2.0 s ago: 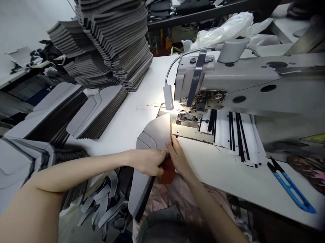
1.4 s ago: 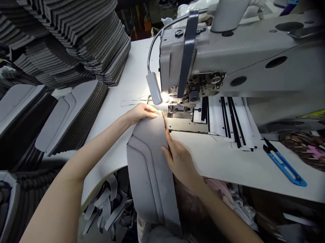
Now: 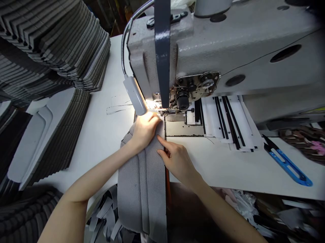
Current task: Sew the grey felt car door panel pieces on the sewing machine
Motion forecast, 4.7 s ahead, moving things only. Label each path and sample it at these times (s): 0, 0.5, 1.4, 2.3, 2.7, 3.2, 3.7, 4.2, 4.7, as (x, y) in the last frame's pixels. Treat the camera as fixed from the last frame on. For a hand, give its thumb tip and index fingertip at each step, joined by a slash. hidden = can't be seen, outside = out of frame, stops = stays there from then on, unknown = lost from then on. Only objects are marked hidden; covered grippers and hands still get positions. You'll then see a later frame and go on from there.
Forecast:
grey felt panel with orange backing strip: (143, 177) (145, 179) (143, 185) (143, 183) (142, 187) (142, 183) (145, 181) (146, 172) (144, 156)
white strip with black edge: hidden hidden (185, 156) (220, 119) (173, 183) (162, 177) (164, 172) (164, 164) (164, 159)
left hand: (158, 120)/(160, 122) (156, 131)/(166, 124) (155, 130)/(160, 124) (156, 131)/(162, 129) (155, 130)/(161, 126) (162, 132)/(167, 127) (163, 131)/(164, 132) (162, 125)/(165, 126) (163, 154)/(172, 146)
right hand: (160, 149)/(156, 135) (199, 131)/(198, 129) (169, 191)/(177, 200) (228, 132)/(221, 135) (182, 224)/(167, 220) (164, 214)/(158, 212) (169, 205)/(170, 210) (172, 196)/(169, 170) (172, 192)/(167, 168)

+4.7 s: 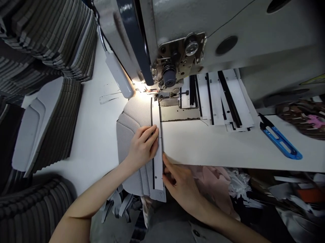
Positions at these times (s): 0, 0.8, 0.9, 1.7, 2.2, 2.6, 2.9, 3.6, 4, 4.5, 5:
grey felt panel with orange backing strip: (138, 142) (134, 125) (134, 125) (131, 113) (132, 108) (132, 105) (132, 103) (136, 101) (136, 103) (137, 103) (139, 96)
white strip with black edge: (157, 143) (156, 130) (156, 130) (155, 118) (155, 112) (155, 109) (155, 106) (155, 105) (155, 104) (155, 104) (155, 100)
left hand: (157, 139)/(164, 130) (154, 121)/(162, 113) (154, 120)/(162, 112) (153, 116)/(161, 110) (155, 117)/(161, 113) (155, 114)/(160, 111) (155, 113)/(157, 115) (152, 118)/(157, 116) (155, 121)/(158, 115) (153, 122)/(159, 115) (154, 112)/(160, 107)
right hand: (166, 173)/(161, 151) (161, 167)/(157, 144) (161, 166)/(157, 143) (156, 148)/(156, 129) (157, 139)/(157, 121) (157, 130)/(160, 110) (158, 123)/(160, 103) (163, 121)/(163, 126) (162, 118)/(165, 127) (164, 125)/(160, 130) (162, 115)/(164, 124)

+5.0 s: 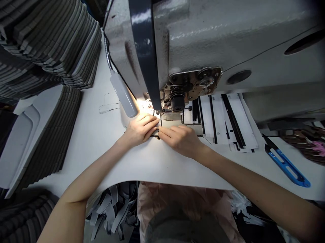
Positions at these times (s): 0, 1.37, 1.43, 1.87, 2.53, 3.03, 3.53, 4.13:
grey felt panel with orange backing strip: (141, 110) (142, 104) (142, 104) (141, 103) (109, 122) outside (102, 174) (93, 138)
grey felt panel with black underside: hidden hidden hidden hidden outside outside hidden (114, 237)
white strip with black edge: (157, 115) hidden hidden hidden (127, 116) outside hidden hidden
left hand: (156, 127)/(162, 122) (150, 113)/(152, 112) (150, 114)/(153, 112) (148, 114)/(152, 113) (125, 144)/(135, 146) outside unknown
right hand: (165, 131)/(166, 139) (169, 125)/(164, 130) (169, 126)/(164, 130) (169, 129)/(162, 131) (152, 149)/(147, 130) unknown

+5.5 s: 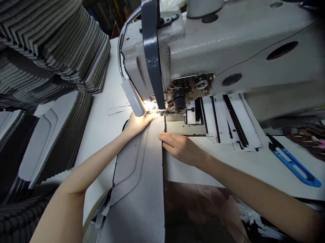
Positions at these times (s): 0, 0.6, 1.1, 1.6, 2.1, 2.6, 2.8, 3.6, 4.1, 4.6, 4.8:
grey felt panel with black underside: (140, 182) (138, 186) (140, 184) (136, 193) (137, 187) (135, 184) (138, 181) (138, 169) (138, 153) (138, 140) (138, 136)
white strip with black edge: hidden hidden (221, 115) (220, 145) (173, 191) (161, 183) (163, 180) (163, 160) (162, 148) (163, 138) (162, 135)
left hand: (156, 115)/(155, 113) (157, 127)/(164, 124) (155, 126)/(164, 122) (156, 128)/(162, 130) (158, 131)/(165, 127) (159, 134)/(165, 130) (159, 133)/(165, 130) (162, 125)/(165, 125) (163, 128)/(165, 128) (163, 129)/(165, 131) (162, 125)/(164, 127)
right hand: (166, 141)/(165, 147) (164, 139)/(163, 144) (218, 117)/(227, 110) (181, 147)/(177, 149) (167, 143)/(160, 144) (165, 164)/(161, 138) (166, 162)/(162, 139) (166, 155)/(162, 135) (167, 154)/(165, 137) (168, 153)/(163, 133) (168, 150)/(164, 133)

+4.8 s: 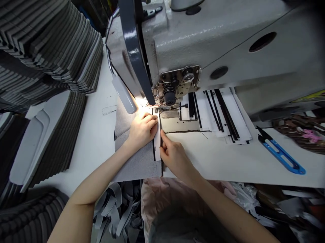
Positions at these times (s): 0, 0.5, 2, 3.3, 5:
grey felt panel with black underside: (132, 134) (131, 124) (132, 120) (128, 113) hidden
white strip with black edge: (157, 132) (157, 124) (156, 119) hidden hidden
left hand: (156, 122)/(159, 125) (157, 128)/(160, 129) (154, 130)/(159, 131) (150, 121)/(157, 119) unknown
right hand: (163, 147)/(158, 130) (159, 148)/(165, 124) (161, 134)/(161, 124) (167, 124)/(156, 119) (163, 128)/(161, 130)

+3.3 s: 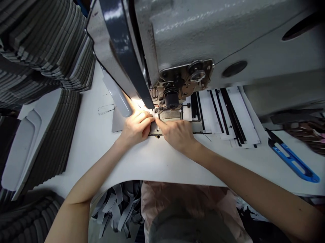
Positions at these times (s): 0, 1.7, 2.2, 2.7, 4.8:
grey felt panel with black underside: (124, 113) hidden (224, 189) hidden hidden
right hand: (167, 126)/(155, 119) (163, 130)/(161, 131) (234, 211)/(225, 181) unknown

